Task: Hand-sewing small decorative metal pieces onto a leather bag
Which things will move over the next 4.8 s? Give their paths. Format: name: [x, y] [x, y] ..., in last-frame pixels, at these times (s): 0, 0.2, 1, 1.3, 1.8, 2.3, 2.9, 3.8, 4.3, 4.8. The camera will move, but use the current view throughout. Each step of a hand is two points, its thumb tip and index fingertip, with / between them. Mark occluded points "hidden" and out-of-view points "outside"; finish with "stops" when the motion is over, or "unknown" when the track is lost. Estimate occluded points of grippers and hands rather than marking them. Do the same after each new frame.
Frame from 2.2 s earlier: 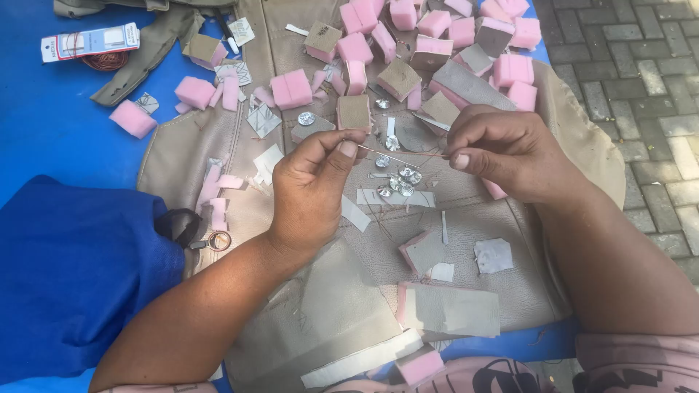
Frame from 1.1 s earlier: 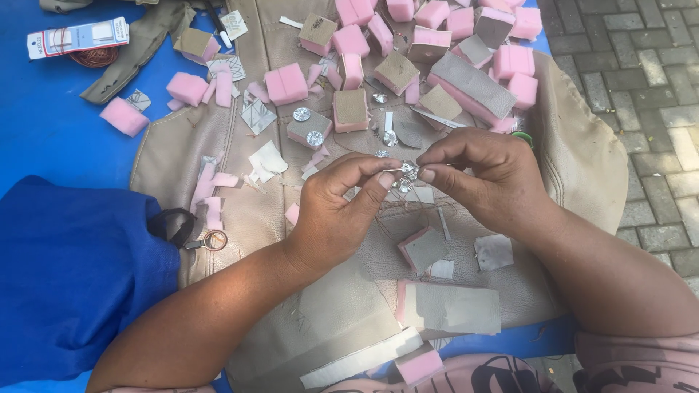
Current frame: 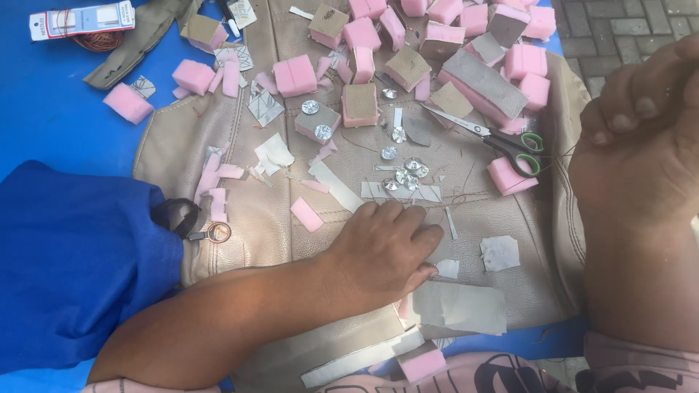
long sewing needle with brown thread: hidden hidden hidden hidden hidden hidden [396, 164] [392, 154] [389, 148] [396, 143]
pink foam square with grey leather backing: hidden hidden [402, 159] [429, 139] [404, 176] [381, 136] [388, 136] [403, 143] [403, 139] [416, 153]
left hand: [429, 272]/[424, 238] [410, 260]/[455, 229] [393, 177]/[389, 119] [407, 209]/[412, 157] [413, 188]/[407, 153] [379, 148]/[366, 121] [385, 152]/[376, 121] [392, 154]/[383, 152] [384, 151]/[385, 139] [394, 165]/[401, 168]
right hand: outside/[681, 61] [610, 81]/[581, 92] [413, 184]/[400, 151] [437, 157]/[449, 132] [417, 186]/[421, 162] [415, 164]/[406, 160] [407, 172]/[401, 160] [412, 172]/[406, 170] [403, 185]/[408, 174] [411, 176]/[433, 181]

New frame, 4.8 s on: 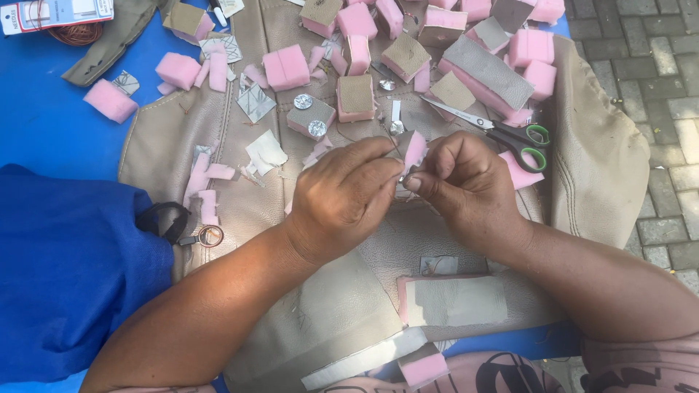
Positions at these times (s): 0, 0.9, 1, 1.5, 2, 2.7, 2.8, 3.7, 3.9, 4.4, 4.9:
long sewing needle with brown thread: [393, 144] [443, 152] [467, 136] [569, 42] [526, 38] [474, 81] [478, 75] [433, 135] [424, 148] [449, 110] [433, 130]
pink foam square with grey leather backing: [414, 153] [420, 208] [424, 226] [383, 179] [349, 154] [400, 196] [401, 203] [407, 197] [410, 203] [427, 232] [437, 243]
left hand: [392, 167]/[398, 171] [410, 188]/[417, 195] [418, 208]/[425, 217] [382, 183]/[396, 167] [330, 144]/[347, 135] [394, 202]/[405, 184] [392, 203]/[403, 185] [399, 198]/[405, 180] [401, 207]/[407, 189] [423, 245]/[422, 225] [385, 193]/[391, 205]
right hand: [409, 176]/[432, 181] [445, 138]/[437, 153] [468, 123]/[463, 136] [571, 69]/[558, 82] [514, 47]/[524, 61] [466, 102]/[472, 109] [471, 91]/[477, 104] [418, 177]/[415, 181] [431, 148]/[434, 155] [451, 132]/[444, 119] [451, 139]/[436, 135]

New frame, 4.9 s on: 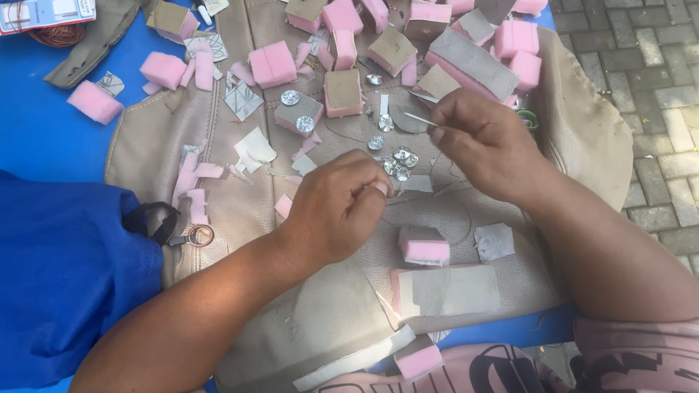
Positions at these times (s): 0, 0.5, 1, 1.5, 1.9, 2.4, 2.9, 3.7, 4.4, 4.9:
long sewing needle with brown thread: [422, 120] [399, 129] [385, 140] [392, 138] [431, 105] [484, 59] [542, 8] [496, 37] [456, 62] hidden
pink foam square with grey leather backing: [424, 246] [424, 246] [424, 246] [424, 246] [424, 246] [424, 246] [424, 246] [424, 246] [410, 213] [388, 221]
round silver rhinestone button: [376, 142] [370, 135] [364, 130] [387, 155] [397, 164] [399, 183] [404, 176] [401, 171] [389, 169] [384, 145]
left hand: [375, 185]/[382, 196] [356, 149]/[376, 141] [355, 138]/[364, 116] [383, 157]/[384, 142] [385, 160]/[382, 158] [394, 178]/[392, 176] [387, 179]/[394, 176] [391, 179]/[393, 163] [395, 175]/[390, 162] [374, 210]/[385, 208]
right hand: [440, 129]/[425, 125] [418, 133]/[405, 129] [411, 139]/[398, 138] [399, 159]/[393, 145] [413, 149]/[396, 150] [399, 160]/[403, 161] [528, 33]/[532, 29] [421, 171]/[425, 168] [452, 103]/[459, 109] [474, 95]/[478, 97]

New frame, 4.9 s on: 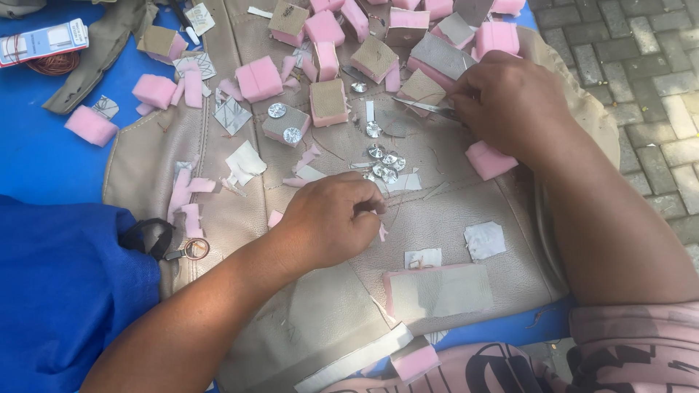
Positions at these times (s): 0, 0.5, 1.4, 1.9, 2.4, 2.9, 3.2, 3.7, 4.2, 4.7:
long sewing needle with brown thread: hidden hidden [408, 108] [409, 118] [410, 126] [394, 112] [399, 110] [407, 108] [414, 105] [434, 88]
pink foam square with grey leather backing: [379, 227] [362, 231] [362, 231] [362, 231] [361, 236] [369, 207] [366, 196] [359, 209] [352, 203] [353, 204]
round silver rhinestone button: [376, 152] [390, 136] [386, 148] [386, 148] [386, 148] [393, 140] [392, 166] [376, 177] [367, 173] [367, 172]
left hand: [366, 217]/[377, 214] [365, 197]/[375, 189] [367, 176]/[380, 139] [347, 185]/[365, 164] [330, 264]/[388, 219] [365, 208]/[371, 198] [353, 169]/[375, 166] [364, 173]/[366, 183] [353, 167]/[359, 177] [353, 166]/[358, 177]
right hand: [460, 98]/[464, 100] [492, 56]/[478, 42] [424, 134]/[430, 143] [459, 142]/[463, 151] [397, 162]/[398, 137] [399, 129]/[388, 131] [402, 155]/[386, 162] [391, 175]/[379, 175] [427, 129]/[416, 125] [387, 174]/[367, 147]

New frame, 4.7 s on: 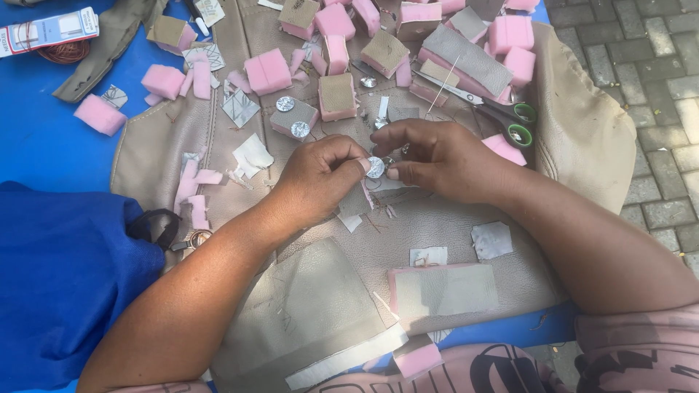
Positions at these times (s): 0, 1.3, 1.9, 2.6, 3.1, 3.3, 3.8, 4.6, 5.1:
pink foam square with grey leather backing: [358, 199] [372, 181] [376, 182] [376, 176] [377, 172] [381, 172] [371, 175] [370, 183] [368, 182]
left hand: [359, 160]/[364, 172] [357, 166]/[364, 170] [361, 168]/[365, 172] [360, 174]/[365, 163] [371, 184]/[381, 159] [371, 184]/[380, 158] [361, 174]/[379, 159] [357, 161]/[364, 155] [378, 189]/[388, 161]
right hand: [394, 169]/[374, 141] [387, 186]/[391, 164] [390, 174]/[396, 160] [393, 179]/[399, 178] [398, 180]/[405, 179] [409, 179]/[417, 179] [416, 143]/[411, 127] [415, 158]/[402, 154] [403, 160]/[396, 154]

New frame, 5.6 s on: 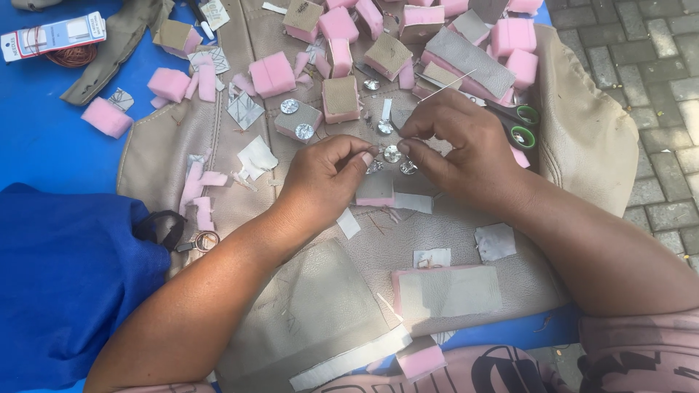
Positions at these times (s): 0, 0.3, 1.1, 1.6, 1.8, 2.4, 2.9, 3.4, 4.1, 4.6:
pink foam square with grey leather backing: [376, 189] [377, 198] [384, 203] [387, 192] [393, 187] [392, 189] [389, 203] [396, 185] [389, 177] [393, 163]
round silver rhinestone button: [375, 165] [374, 172] [377, 172] [374, 168] [373, 163] [386, 164] [386, 178] [391, 167] [384, 163] [385, 175]
left hand: [361, 159]/[374, 160] [362, 154]/[376, 153] [370, 167]/[379, 163] [366, 157]/[372, 152] [367, 152]/[372, 149] [374, 166]/[377, 163] [372, 165]/[379, 165] [376, 181]/[386, 159] [368, 160]/[375, 154] [372, 167]/[382, 167]
right hand: [402, 134]/[401, 129] [382, 169]/[385, 162] [384, 188]/[388, 180] [390, 170]/[391, 169] [401, 157]/[395, 159] [390, 166]/[384, 162] [392, 177]/[391, 169] [392, 164]/[393, 157] [394, 157]/[392, 151] [400, 159]/[400, 156]

